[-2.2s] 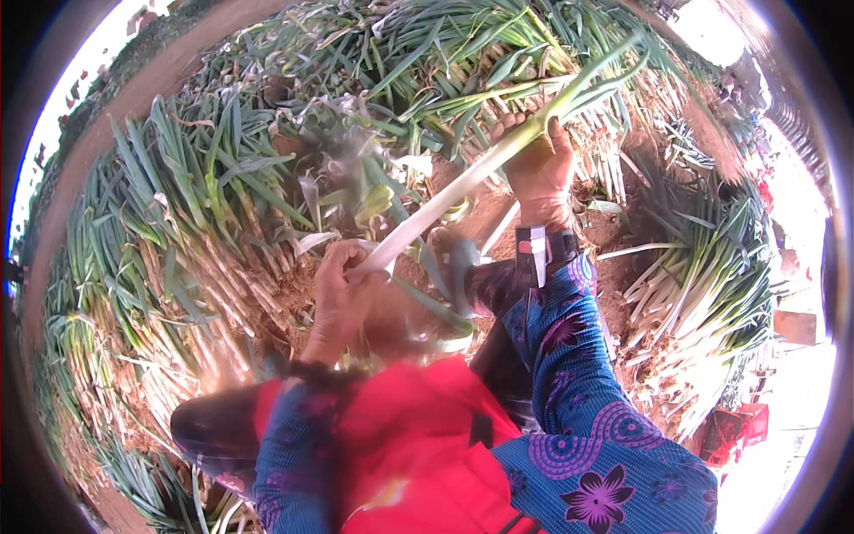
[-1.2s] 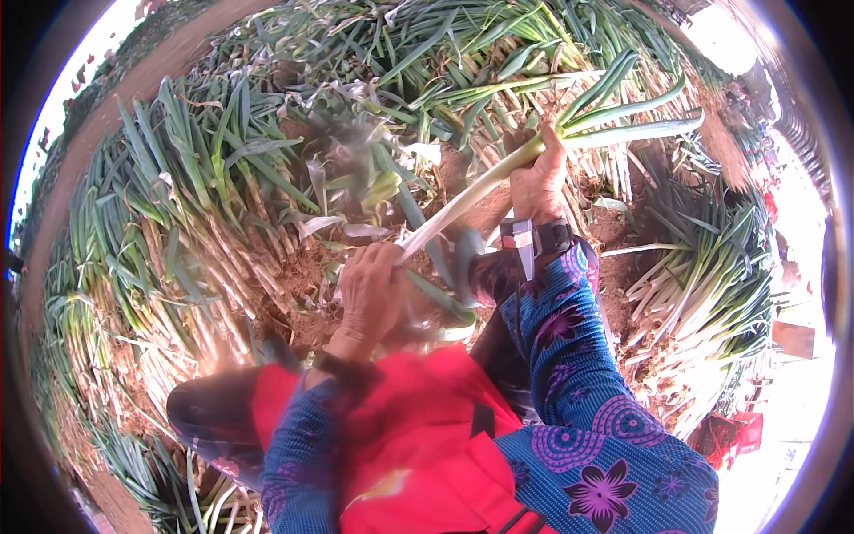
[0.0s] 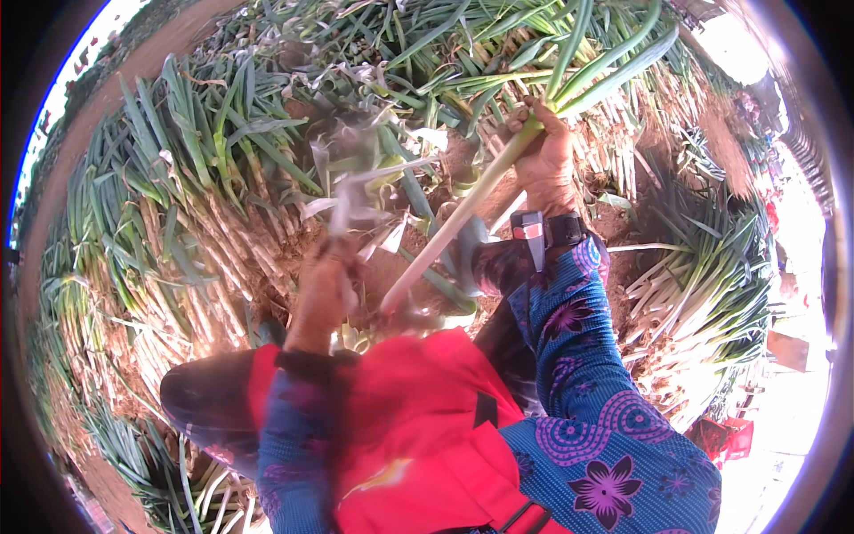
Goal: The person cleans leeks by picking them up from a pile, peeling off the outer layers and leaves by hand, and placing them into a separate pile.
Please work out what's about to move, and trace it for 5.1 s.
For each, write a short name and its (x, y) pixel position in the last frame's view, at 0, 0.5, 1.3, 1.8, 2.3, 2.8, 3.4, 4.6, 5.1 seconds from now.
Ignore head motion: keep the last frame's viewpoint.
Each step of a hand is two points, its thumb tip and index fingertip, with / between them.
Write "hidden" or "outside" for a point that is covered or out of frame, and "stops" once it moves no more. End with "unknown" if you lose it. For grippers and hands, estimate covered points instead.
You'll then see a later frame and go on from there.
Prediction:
leek with slender white stalk: (499, 166) (502, 163) (509, 168) (508, 169) (498, 175) (516, 170) (525, 177) (516, 171) (490, 154)
left hand: (349, 240)/(359, 245) (373, 281)/(370, 256) (379, 294)/(364, 284) (373, 284)/(364, 270) (306, 252)/(297, 239) (369, 290)/(377, 284) (393, 318)/(400, 302) (355, 290)/(356, 283) (336, 277)/(328, 251)
right hand: (538, 102)/(531, 101) (577, 97)/(559, 94) (603, 100)/(580, 93) (591, 107)/(579, 111) (592, 115)/(581, 121) (624, 110)/(594, 103) (622, 100)/(578, 86) (594, 105)/(569, 109) (577, 103)/(544, 97)

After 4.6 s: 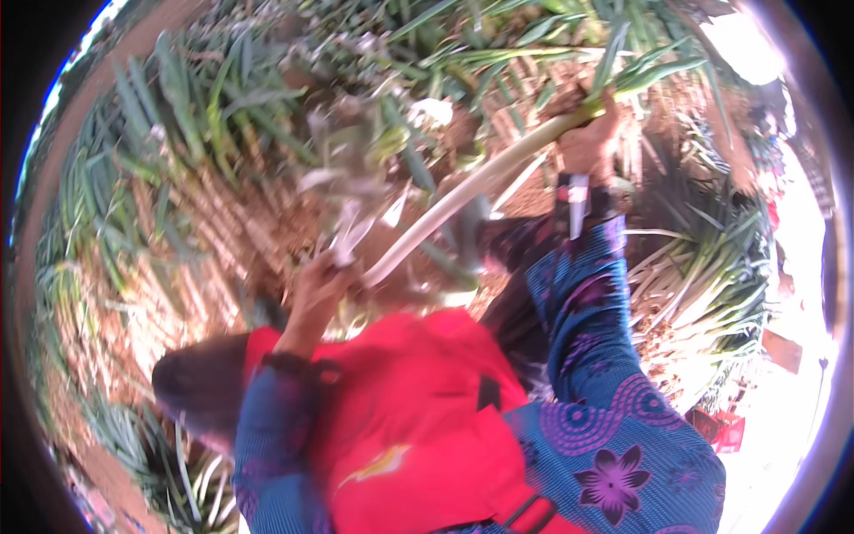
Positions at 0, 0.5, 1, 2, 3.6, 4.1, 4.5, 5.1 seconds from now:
leek with slender white stalk: (520, 150) (494, 132) (296, 164) (240, 516) hidden hidden hidden hidden
left hand: (352, 270)/(353, 262) (332, 257)/(324, 229) (253, 378)/(241, 367) (272, 476)/(270, 478) (88, 296)/(87, 278) (109, 236)/(111, 228) (107, 248)/(111, 237) (106, 256)/(112, 246)
right hand: (605, 88)/(579, 89) (590, 84)/(555, 76) (325, 51)/(297, 52) (345, 100)/(335, 102) (359, 209)/(355, 214) (277, 239)/(276, 243) (278, 223)/(285, 214) (233, 249)/(230, 247)

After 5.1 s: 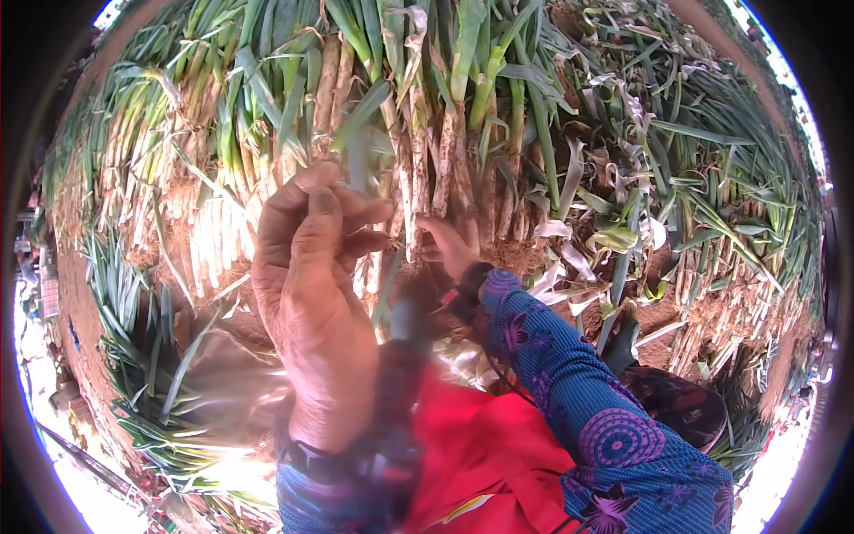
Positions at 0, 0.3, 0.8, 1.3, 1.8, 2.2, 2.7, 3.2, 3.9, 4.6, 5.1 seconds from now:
thick leek with long green leaves: (451, 127) (454, 111) (557, 235) (604, 298) (606, 293) (624, 309) (636, 307) (660, 274) (691, 277) (704, 317) (711, 328)
left hand: (312, 197)/(329, 175) (353, 192)/(365, 174) (518, 207)/(535, 220) (592, 277)/(598, 278) (543, 240)/(551, 226) (605, 274)/(609, 278) (624, 280)/(630, 275) (668, 244)/(677, 244) (719, 326)/(717, 294) (691, 332)/(682, 325) (637, 285)/(639, 284)
right hand: (423, 232)/(415, 223) (453, 196)/(434, 194) (592, 408)/(575, 407) (615, 435)/(627, 415) (610, 403)/(594, 399) (633, 456)/(609, 446) (631, 447)/(621, 436) (643, 421)/(627, 409) (652, 393)/(654, 365) (759, 330)/(746, 311) (774, 356)/(767, 337)

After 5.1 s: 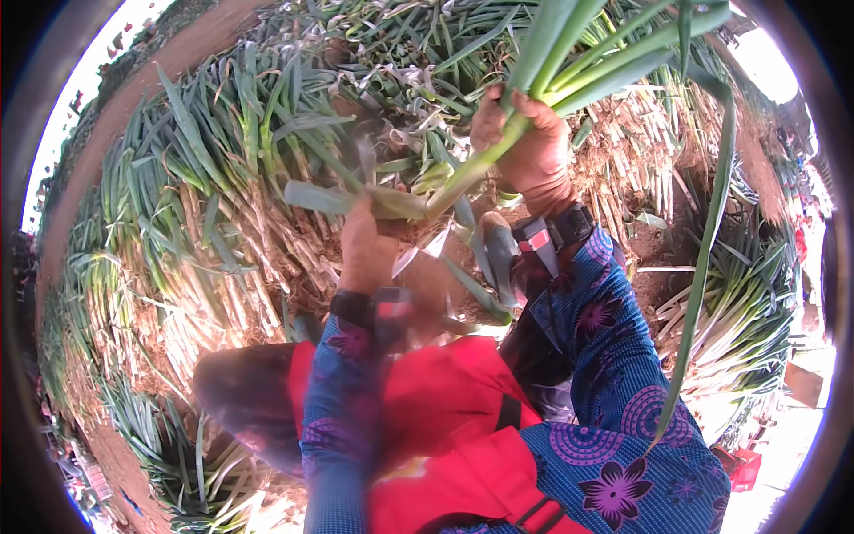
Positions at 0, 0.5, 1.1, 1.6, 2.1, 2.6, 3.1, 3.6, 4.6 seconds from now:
thick leek with long green leaves: (487, 158) (566, 160) (543, 166) (534, 188) (524, 209) (541, 234) (586, 216) (602, 196) (572, 195)
left hand: (367, 189)/(377, 187) (195, 287)/(198, 291) (412, 220)/(392, 194) (489, 224)/(494, 218) (485, 242)/(493, 240) (433, 239)/(448, 246) (311, 294)/(315, 295) (330, 257)/(324, 238) (468, 310)/(463, 291)
right hand: (523, 96)/(493, 97) (627, 90)/(605, 83) (610, 96)/(576, 97) (607, 102)/(572, 115) (602, 119)/(564, 141) (653, 139)/(615, 157) (729, 162)/(708, 149) (722, 158)/(700, 142) (672, 112)/(643, 108)

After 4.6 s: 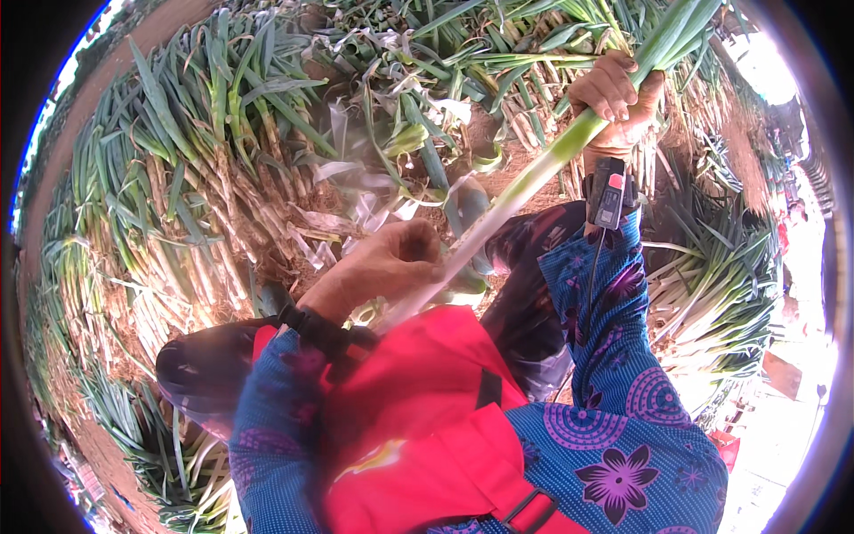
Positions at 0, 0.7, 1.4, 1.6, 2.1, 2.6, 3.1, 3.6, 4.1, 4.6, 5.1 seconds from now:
thick leek with long green leaves: (558, 155) (536, 156) (526, 162) (528, 167) (534, 169) (533, 158) (537, 144) (480, 112) (498, 120) (510, 97) (524, 115)
left hand: (440, 277)/(435, 257) (405, 261)/(402, 249) (394, 284)/(400, 263) (393, 289)/(397, 270) (407, 296)/(402, 284) (367, 260)/(363, 255) (262, 258)/(265, 248) (460, 132)/(454, 70) (316, 221)/(305, 208) (358, 238)/(343, 211) (375, 227)/(365, 205)
right hand: (669, 82)/(639, 73) (646, 76)/(608, 73) (669, 81)/(635, 71) (674, 82)/(640, 71) (670, 80)/(637, 69) (667, 79)/(634, 67) (669, 89)/(643, 75) (556, 68)/(530, 73) (578, 75)/(556, 81) (624, 65)/(578, 38) (616, 61)/(593, 58)

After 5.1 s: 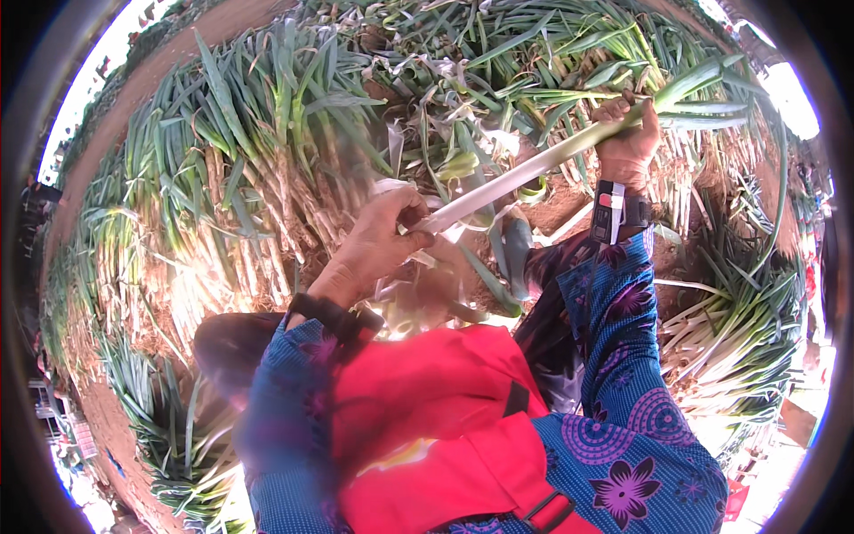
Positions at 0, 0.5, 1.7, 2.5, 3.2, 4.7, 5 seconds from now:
thick leek with long green leaves: (567, 148) (564, 154) (553, 158) (561, 156) (566, 166) (544, 166) (546, 164)
left hand: (429, 238)/(422, 217) (423, 234)/(414, 218) (384, 234)/(390, 219) (407, 262)/(415, 249) (415, 260)/(422, 271) (387, 267)/(380, 254) (393, 266)/(387, 251)
right hand: (650, 100)/(630, 98) (642, 104)/(625, 106) (639, 110)/(626, 113) (654, 103)/(634, 99) (680, 110)/(645, 93) (626, 100)/(616, 109) (625, 100)/(613, 103)

